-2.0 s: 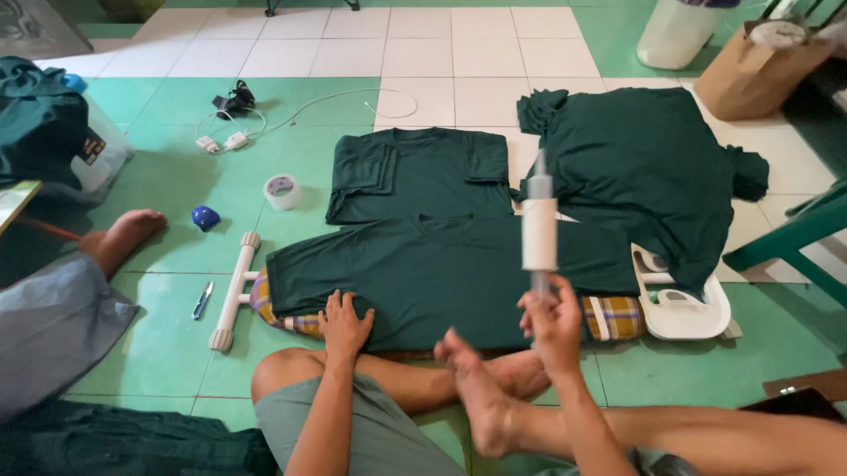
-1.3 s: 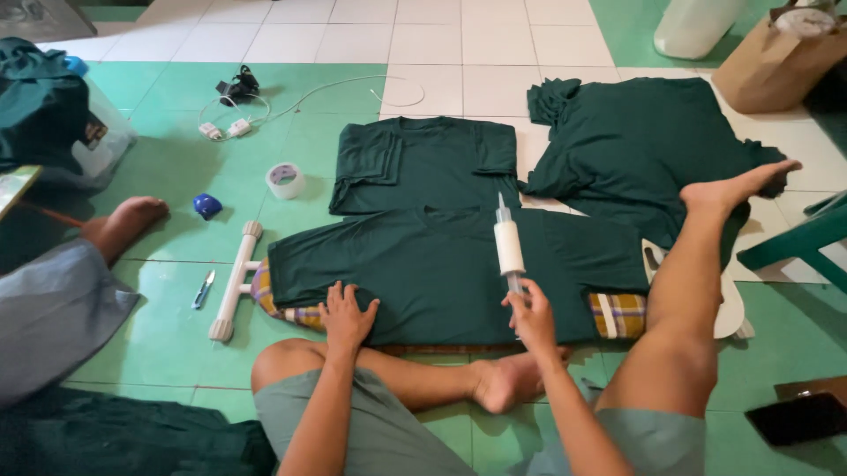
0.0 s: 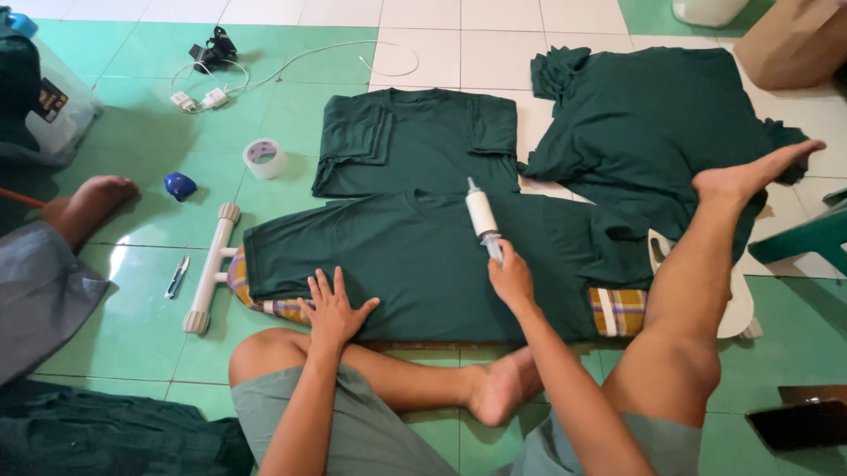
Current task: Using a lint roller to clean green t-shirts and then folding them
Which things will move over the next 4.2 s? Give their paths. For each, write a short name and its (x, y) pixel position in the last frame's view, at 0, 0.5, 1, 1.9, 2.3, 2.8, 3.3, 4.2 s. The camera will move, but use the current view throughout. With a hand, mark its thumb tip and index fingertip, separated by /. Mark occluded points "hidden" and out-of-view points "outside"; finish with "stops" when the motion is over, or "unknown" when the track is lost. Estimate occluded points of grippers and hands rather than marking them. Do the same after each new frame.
syringe-shaped lint roller with white tape: (482, 214) (605, 198) (532, 261) (520, 315) (509, 277) (522, 238) (568, 206) (661, 220)
left hand: (379, 301)/(338, 271) (383, 304)/(348, 268) (589, 384)/(577, 341) (580, 382)/(577, 369) (576, 388)/(573, 373) (567, 390)/(580, 367) (568, 390)/(570, 374) (568, 382)/(573, 381)
right hand: (493, 260)/(496, 241) (605, 253)/(611, 243) (578, 285)/(570, 268) (586, 324)/(574, 310) (570, 298)/(564, 286) (571, 279)/(571, 273) (587, 266)/(590, 269) (637, 265)/(643, 260)

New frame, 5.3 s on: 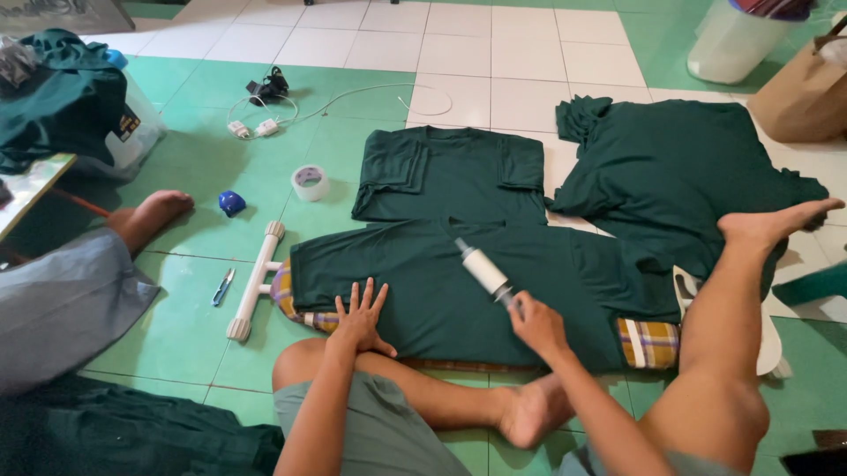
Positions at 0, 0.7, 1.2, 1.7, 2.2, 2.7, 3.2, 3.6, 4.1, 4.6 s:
syringe-shaped lint roller with white tape: (486, 272) (506, 245) (440, 269) (484, 228) (406, 260) (492, 227) (418, 279) (471, 243) (475, 232) (417, 251)
left hand: (396, 360)/(387, 286) (394, 293)/(375, 267) (383, 289)/(359, 268) (386, 286)/(340, 264) (376, 285)/(339, 267) (375, 285)/(339, 268) (374, 285)/(337, 267) (373, 285)/(337, 267) (365, 267)/(352, 245) (358, 266)/(341, 247)
right hand: (512, 310)/(516, 304) (520, 284)/(523, 279) (467, 297)/(470, 290) (494, 261)/(500, 259) (429, 292)/(434, 287) (492, 264)/(498, 264) (443, 311)/(448, 304) (485, 279)/(491, 277) (484, 271)/(490, 268) (429, 288)/(435, 283)

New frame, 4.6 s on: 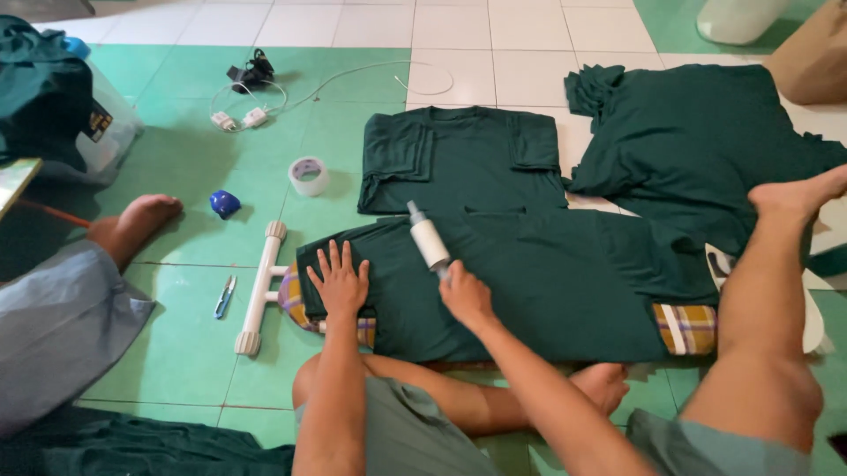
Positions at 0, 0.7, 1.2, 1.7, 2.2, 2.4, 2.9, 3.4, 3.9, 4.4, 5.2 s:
syringe-shaped lint roller with white tape: (430, 243) (477, 284) (472, 238) (510, 206) (525, 324) (521, 307) (522, 221) (515, 306) (530, 357) (583, 275) (552, 283)
left hand: (366, 263)/(346, 243) (396, 287)/(386, 258) (406, 289)/(379, 265) (403, 296)/(380, 266) (444, 333)/(414, 281) (444, 346)/(415, 278) (446, 348)/(415, 281) (425, 300)/(410, 277) (428, 304)/(409, 279) (568, 366)/(564, 330) (570, 379)/(576, 357)
right hand: (445, 282)/(452, 276) (519, 295)/(514, 286) (511, 250)/(508, 240) (546, 235)/(547, 224) (570, 327)/(562, 319) (565, 310)/(559, 306) (559, 239)/(557, 229) (558, 318)/(547, 310) (579, 361)/(564, 351) (623, 301)/(616, 286) (595, 293)/(583, 282)

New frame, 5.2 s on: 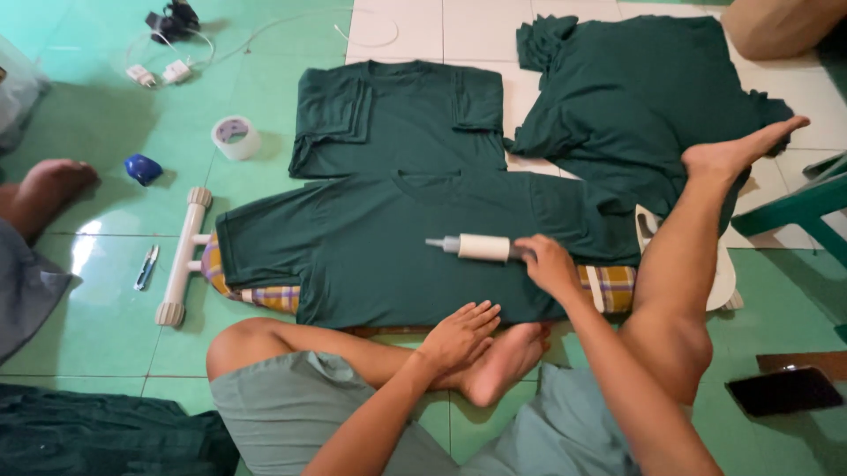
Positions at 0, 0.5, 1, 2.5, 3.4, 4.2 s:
syringe-shaped lint roller with white tape: (484, 247) (487, 188) (457, 259) (546, 223) stops
left hand: (492, 340)/(500, 319) (495, 348)/(503, 321) (399, 280)/(385, 256) (363, 295)/(350, 267) (342, 245)/(337, 239) (345, 246)/(340, 236)
right hand: (525, 257)/(515, 245) (522, 207)/(519, 198) (478, 305)/(482, 294) (593, 253)/(610, 224) (603, 201)/(613, 209) (602, 240)/(635, 195)

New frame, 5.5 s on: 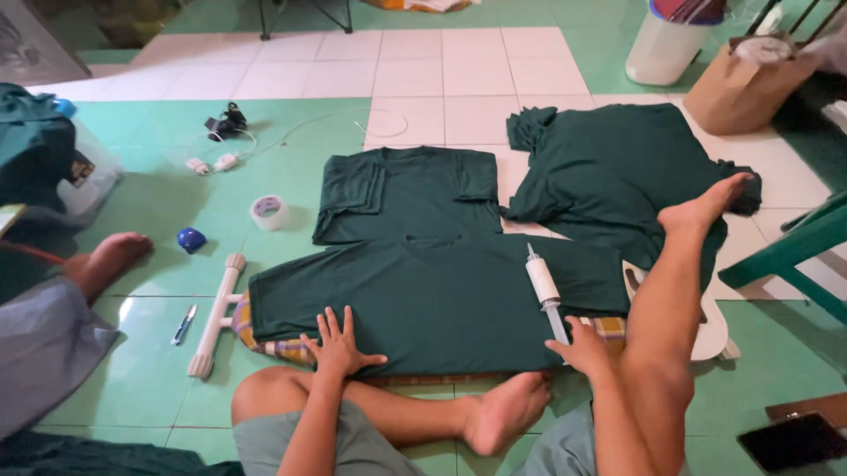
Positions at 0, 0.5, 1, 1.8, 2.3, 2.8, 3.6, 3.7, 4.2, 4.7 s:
syringe-shaped lint roller with white tape: (543, 282) (537, 285) (540, 276) (606, 263) (474, 298) (564, 273) (459, 300) (475, 290) (522, 269) (451, 313)
left hand: (388, 364)/(347, 308) (389, 363)/(358, 310) (387, 344)/(362, 309) (386, 347)/(364, 313) (389, 337)/(362, 315) (387, 340)/(366, 314) (390, 344)/(367, 313) (392, 341)/(372, 312) (408, 349)/(392, 322) (440, 359)/(430, 327)
right hand: (547, 342)/(566, 318) (539, 328)/(551, 317) (542, 327)/(547, 320) (584, 307)/(589, 301) (491, 334)/(493, 322) (572, 313)/(570, 312) (485, 345)/(486, 339) (494, 335)/(497, 329) (528, 322)/(534, 311) (468, 354)/(476, 349)

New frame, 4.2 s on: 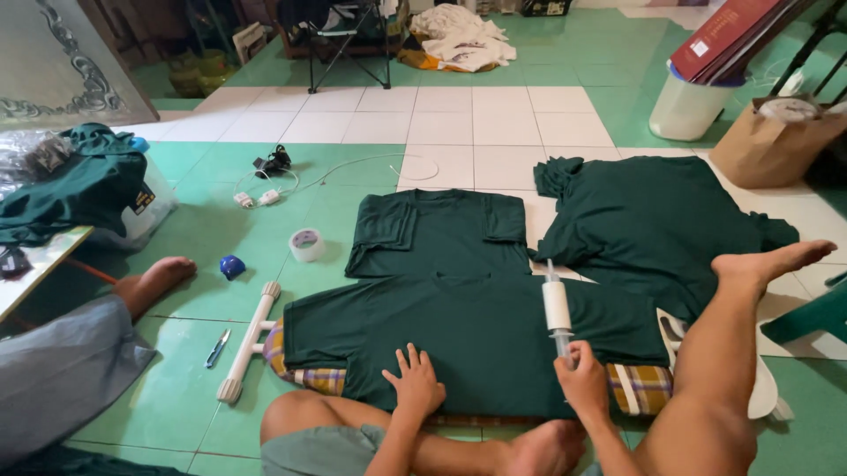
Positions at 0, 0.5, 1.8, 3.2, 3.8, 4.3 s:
syringe-shaped lint roller with white tape: (557, 307) (483, 348) (520, 324) (585, 311) (529, 331) (565, 319)
left hand: (438, 382)/(423, 354) (471, 395)/(462, 361) (467, 398)/(462, 362) stops
right hand: (563, 361)/(569, 351) (500, 392)/(508, 387) (531, 370)/(537, 355) (599, 354)/(594, 353) (546, 374)/(553, 370) (579, 365)/(585, 363)

